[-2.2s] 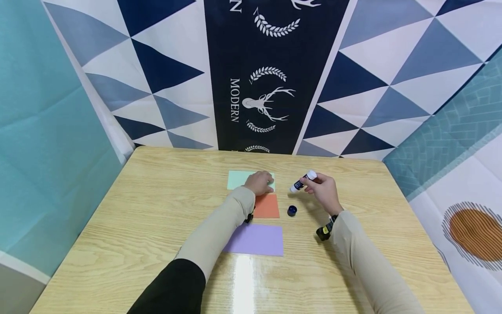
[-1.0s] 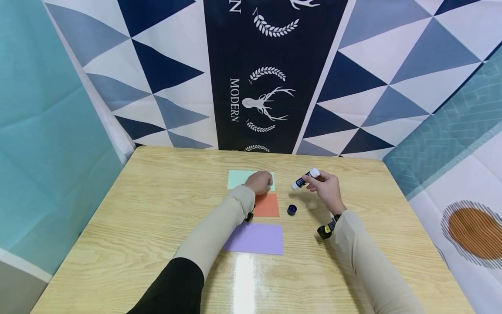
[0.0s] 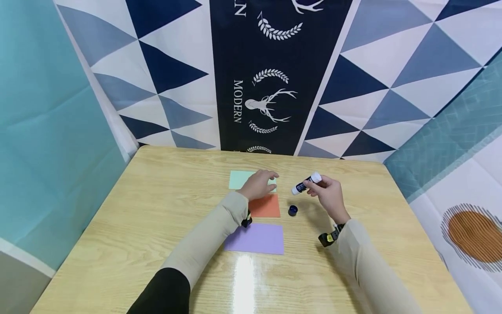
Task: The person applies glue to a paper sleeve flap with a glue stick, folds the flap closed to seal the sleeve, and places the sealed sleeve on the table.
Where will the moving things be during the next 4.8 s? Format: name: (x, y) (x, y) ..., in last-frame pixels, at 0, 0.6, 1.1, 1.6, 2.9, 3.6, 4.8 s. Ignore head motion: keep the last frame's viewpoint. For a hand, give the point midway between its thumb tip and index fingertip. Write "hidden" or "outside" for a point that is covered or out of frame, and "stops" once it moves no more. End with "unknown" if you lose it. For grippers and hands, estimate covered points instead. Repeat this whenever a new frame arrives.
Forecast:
blue and white glue stick: (307, 184) (298, 193) (296, 206) (292, 213) (289, 215) (288, 217) (284, 219)
left hand: (285, 182) (284, 193) (287, 206) (291, 216) (293, 221) stops
right hand: (314, 181) (306, 191) (301, 205) (297, 214) (294, 217) (298, 212) (304, 222)

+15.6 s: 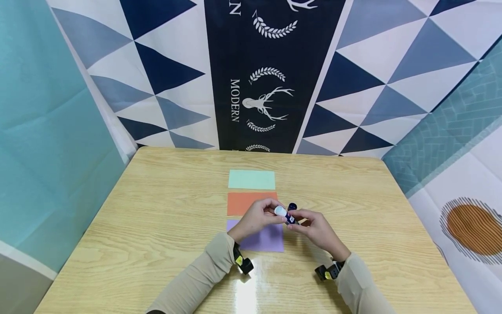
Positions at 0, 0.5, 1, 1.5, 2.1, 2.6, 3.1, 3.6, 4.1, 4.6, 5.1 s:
blue and white glue stick: (286, 216) (291, 216) (301, 214) (306, 215) (305, 216) (307, 215) (306, 215) (306, 214) (305, 214) stops
dark blue glue stick cap: (293, 207) (293, 207) (293, 207) (293, 207) (291, 207) (291, 208) (289, 209) (287, 206) (285, 206) (284, 208) (281, 210)
left hand: (293, 215) (290, 211) (288, 205) (298, 204) (304, 208) (304, 209) (301, 211) (299, 206) (296, 206) (296, 209) (292, 210)
right hand: (295, 220) (299, 220) (307, 217) stops

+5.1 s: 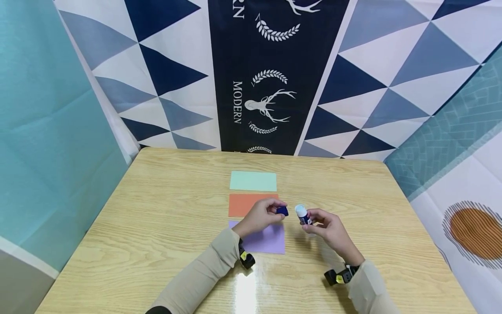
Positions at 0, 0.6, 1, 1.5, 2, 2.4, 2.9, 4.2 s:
blue and white glue stick: (304, 216) (300, 220) (300, 221) (298, 223) (297, 222) (297, 223) (295, 223) (290, 225)
dark blue glue stick cap: (282, 211) (285, 213) (285, 212) (286, 212) (286, 214) (283, 215) (281, 216) (276, 219)
left hand: (294, 212) (296, 214) (296, 212) (297, 212) (298, 213) (296, 218) (294, 219) (290, 224)
right hand: (311, 221) (307, 224) (307, 225) (305, 226) (305, 226) (304, 227) (302, 226) (298, 229)

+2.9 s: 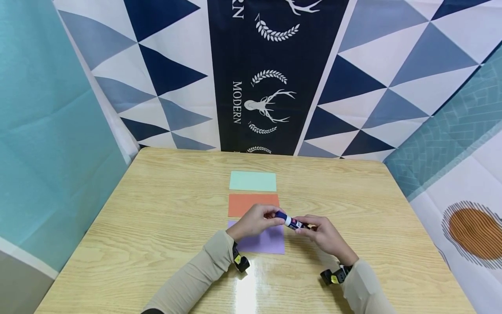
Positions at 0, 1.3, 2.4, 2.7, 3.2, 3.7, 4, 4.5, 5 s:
right hand: (301, 226) (298, 229) (295, 221) stops

